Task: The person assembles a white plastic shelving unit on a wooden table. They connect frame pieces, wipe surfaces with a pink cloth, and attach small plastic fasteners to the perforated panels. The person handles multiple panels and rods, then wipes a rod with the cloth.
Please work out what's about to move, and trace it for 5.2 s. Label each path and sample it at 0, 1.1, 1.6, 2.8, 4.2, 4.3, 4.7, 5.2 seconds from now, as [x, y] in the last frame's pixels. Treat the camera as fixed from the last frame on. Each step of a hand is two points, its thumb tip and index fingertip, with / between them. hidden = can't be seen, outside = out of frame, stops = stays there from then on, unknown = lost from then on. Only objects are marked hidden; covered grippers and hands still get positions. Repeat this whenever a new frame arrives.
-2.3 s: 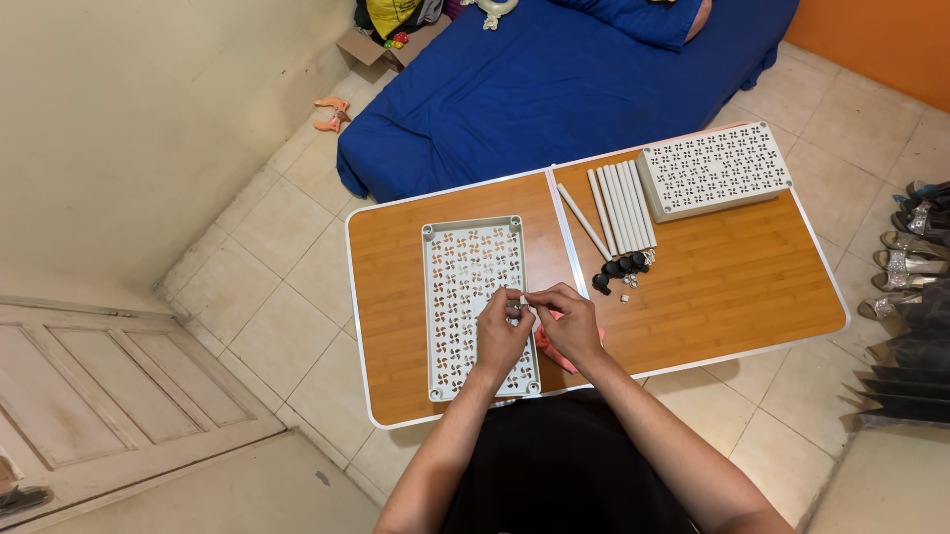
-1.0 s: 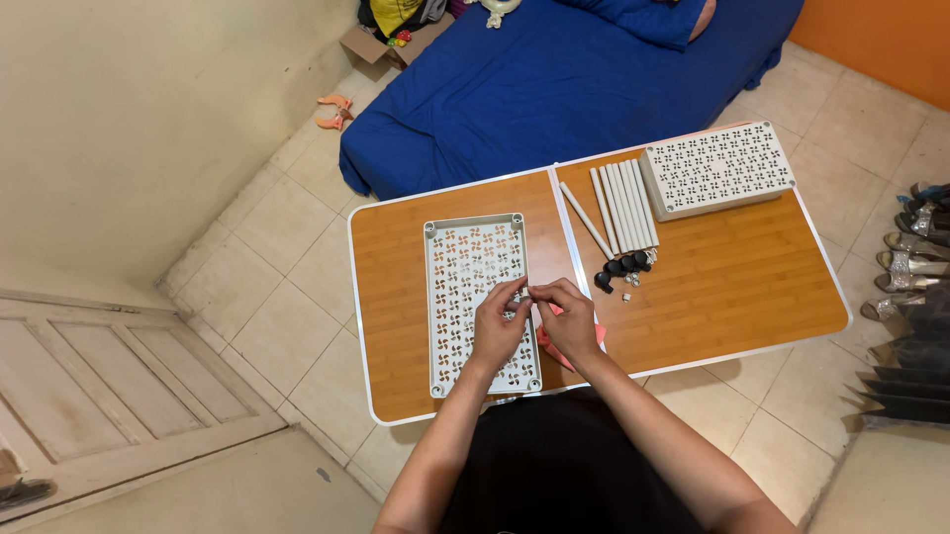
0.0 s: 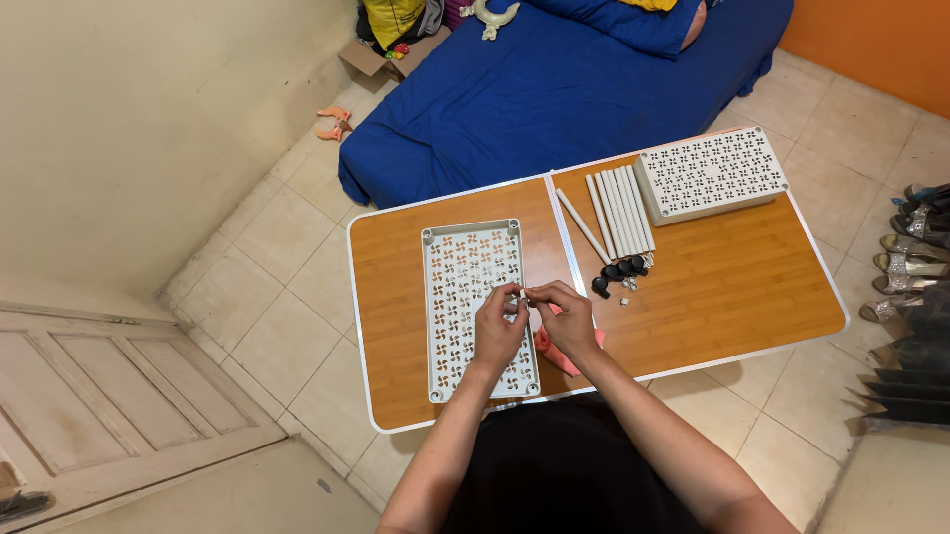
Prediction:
right hand: [535, 301]/[528, 292] [538, 302]/[533, 286] [539, 302]/[533, 289] [535, 304]/[527, 290] [541, 308]/[539, 286] [542, 309]/[538, 292] [540, 307]/[538, 301] [541, 312]/[542, 309]

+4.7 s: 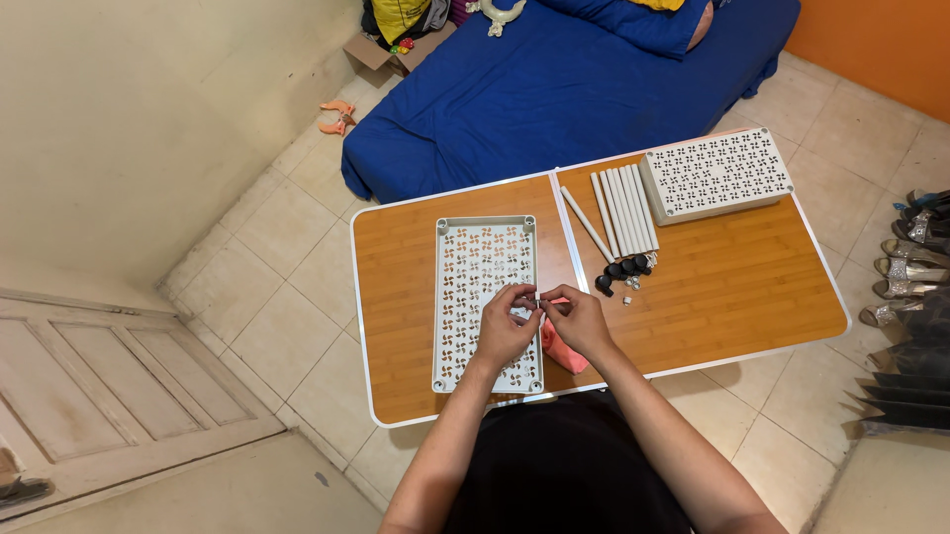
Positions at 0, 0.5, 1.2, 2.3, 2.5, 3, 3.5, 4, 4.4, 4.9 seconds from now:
small white plastic hook clip: hidden hidden hidden hidden hidden hidden hidden [668, 256] [660, 274] [621, 296]
left hand: [540, 310]/[536, 288] [540, 311]/[536, 299] [537, 306]/[538, 294] [537, 301]/[533, 282] [551, 296]/[552, 272] [641, 298]/[643, 278] [648, 314]/[640, 295] [654, 308]/[646, 293] [645, 309]/[636, 287] [618, 299]/[615, 289]
right hand: [543, 304]/[542, 299] [545, 310]/[546, 306] [544, 308]/[544, 305] [545, 308]/[540, 304] [566, 310]/[562, 302] [658, 286]/[658, 274] [666, 275]/[656, 255] [678, 272]/[666, 264] [660, 279]/[663, 273] [622, 296]/[613, 287]

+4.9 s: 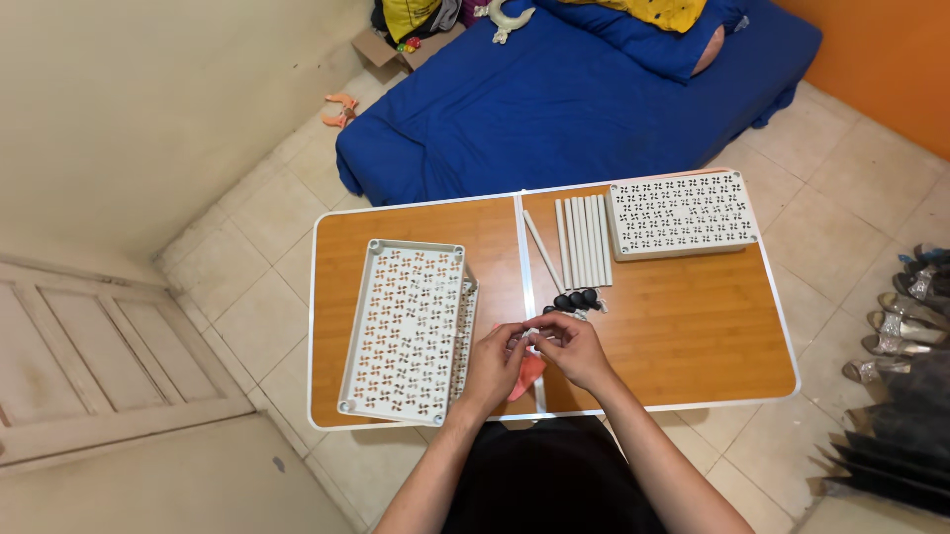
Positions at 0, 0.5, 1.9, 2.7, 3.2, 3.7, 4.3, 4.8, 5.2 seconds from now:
white two-tier plastic shelving unit: [411, 332] [411, 332] [385, 316] [414, 271] [397, 264] [346, 311] [332, 358] [335, 364] [340, 362]
small white plastic hook clip: hidden hidden [369, 320] [455, 287] [507, 267] [318, 300] [193, 356] [202, 366] [223, 362]
small white plastic hook clip: [531, 337] [477, 347] hidden hidden hidden hidden hidden [445, 374] [434, 375]
left hand: [524, 341]/[526, 329] [467, 360]/[465, 340] [362, 350]/[353, 293] [317, 479]/[347, 461] [406, 394]/[420, 362] [447, 427]/[451, 354] [437, 415]/[421, 341] [439, 431]/[430, 351] [444, 432]/[440, 353]
right hand: [533, 337]/[527, 326] [481, 351]/[477, 335] [508, 335]/[508, 331] [476, 332]/[466, 340] [447, 354]/[434, 347] [457, 362]/[449, 368] [466, 373]/[445, 355] [447, 385]/[450, 367] [437, 389]/[435, 370]

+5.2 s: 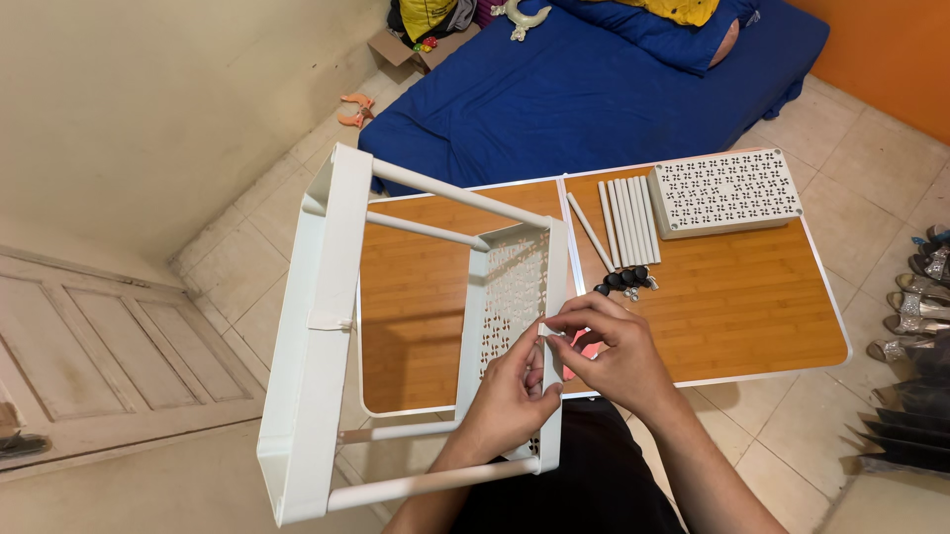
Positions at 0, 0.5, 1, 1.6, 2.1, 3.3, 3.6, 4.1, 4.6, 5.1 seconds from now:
white two-tier plastic shelving unit: [419, 335] [443, 318] [494, 317] [498, 324] [448, 343] [447, 346] [452, 350] [439, 350] [436, 349] [447, 343]
small white plastic hook clip: [331, 323] [362, 302] [403, 312] [377, 329] [317, 362] [314, 384] [321, 392] [305, 392] [301, 386] [311, 371]
small white plastic hook clip: [549, 329] [567, 319] [614, 306] [612, 315] [567, 329] [569, 324] [572, 322] [570, 327] [556, 326] [565, 326]
left hand: [556, 388]/[542, 313] [584, 373]/[565, 297] [642, 356]/[618, 287] [600, 322]/[609, 302] [563, 331]/[575, 319] [565, 329]/[578, 317] [567, 329]/[575, 309] [558, 332]/[571, 316] [548, 330]/[568, 329] [563, 334]/[571, 319]
right hand: [553, 344]/[550, 324] [580, 329]/[571, 313] [625, 311]/[623, 302] [624, 313]/[625, 305] [575, 328]/[587, 326] [580, 324]/[584, 315] [579, 321]/[592, 315] [586, 314]/[600, 316] [565, 324]/[582, 319] [574, 322]/[610, 258]

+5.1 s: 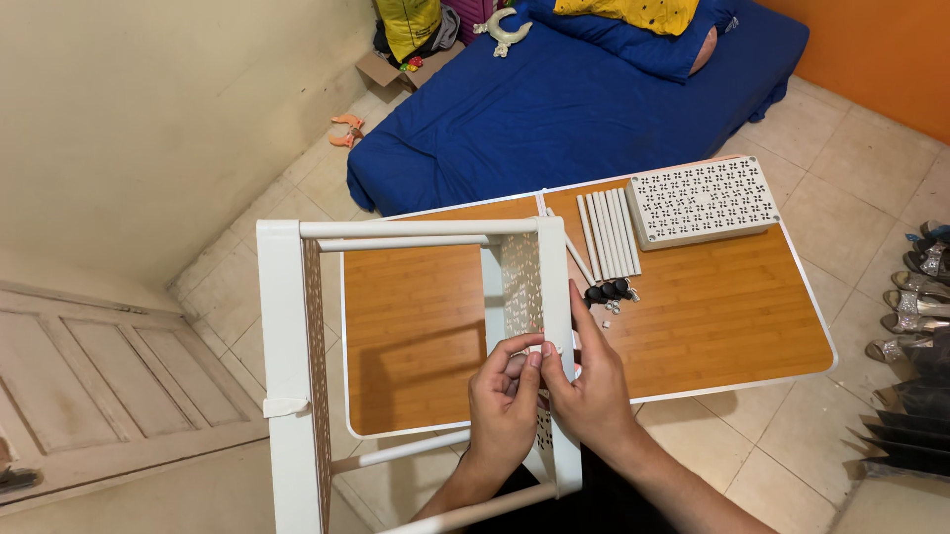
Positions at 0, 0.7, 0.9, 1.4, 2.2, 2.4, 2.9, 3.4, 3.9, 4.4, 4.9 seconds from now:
white two-tier plastic shelving unit: [422, 371] [419, 382] [427, 383] [432, 382] [408, 386] [402, 390] [405, 392] [416, 387] [435, 378] [425, 378] [411, 386]
small white plastic hook clip: [285, 406] [285, 431] [293, 428] [300, 428] [275, 440] [267, 444] [265, 442] [276, 436] [298, 425] [291, 434] [276, 442]
small white plastic hook clip: [537, 350] [541, 356] [549, 362] [556, 359] [537, 356] [531, 359] [531, 372] [550, 367] [571, 360] [564, 356] [552, 364]
left hand: [536, 358]/[544, 342] [545, 368]/[543, 348] [550, 370]/[551, 352] [558, 366]/[555, 350] [534, 371]/[535, 353] [527, 372]/[531, 341] [523, 379]/[536, 366] [542, 372]/[559, 362] [563, 360]/[571, 359] [552, 360]/[563, 358] [537, 369]/[552, 368]
right hand: [546, 346]/[578, 281] [552, 357]/[564, 351] [559, 359]/[571, 355] [564, 355]/[579, 354] [542, 357]/[561, 350] [533, 361]/[551, 352] [537, 368]/[571, 320] [555, 363]/[562, 308] [573, 354]/[584, 292] [572, 346]/[571, 291] [543, 355]/[556, 295]

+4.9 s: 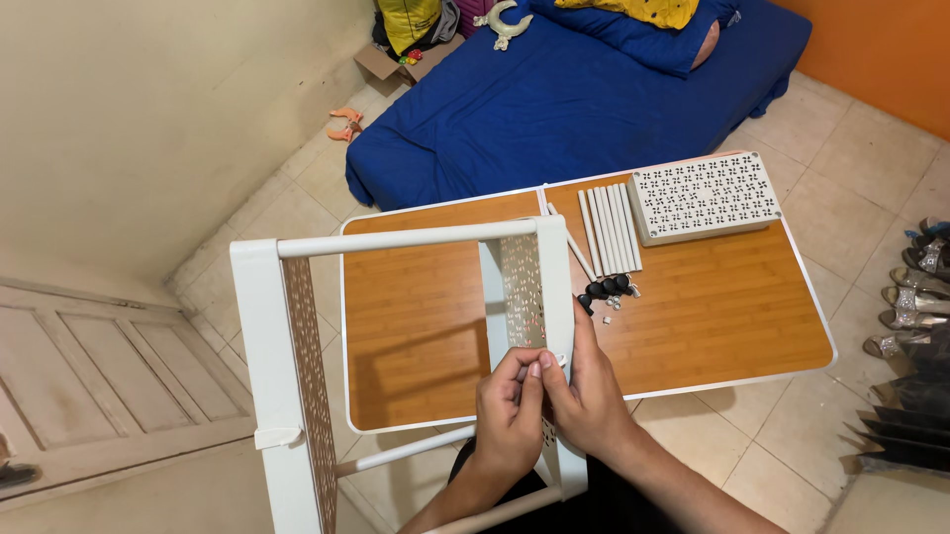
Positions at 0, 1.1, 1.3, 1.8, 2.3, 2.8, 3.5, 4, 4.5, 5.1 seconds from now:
white two-tier plastic shelving unit: [413, 381] [441, 379] [453, 373] [456, 369] [440, 372] [415, 376] [452, 371] [484, 360] [476, 358] [440, 377]
small white plastic hook clip: [278, 438] [311, 438] [323, 429] [325, 421] [304, 412] [277, 415] [320, 415] [357, 405] [345, 400] [304, 419]
small white plastic hook clip: [555, 360] [576, 361] [581, 356] [587, 347] [564, 361] [539, 365] [579, 359] [606, 344] [595, 343] [561, 365]
left hand: [540, 365]/[555, 364] [577, 371]/[573, 351] [579, 363]/[579, 344] [586, 356]/[582, 335] [568, 371]/[568, 350] [535, 373]/[551, 358] [587, 367]/[584, 350] [611, 354]/[605, 339] [600, 353]/[593, 337] [569, 373]/[563, 358]
right hand: [546, 351]/[559, 291] [583, 348]/[592, 289] [590, 343]/[602, 281] [599, 335]/[605, 277] [571, 348]/[590, 286] [544, 356]/[566, 299] [590, 347]/[600, 287] [620, 329]/[629, 274] [608, 332]/[622, 275] [572, 359]/[586, 302]

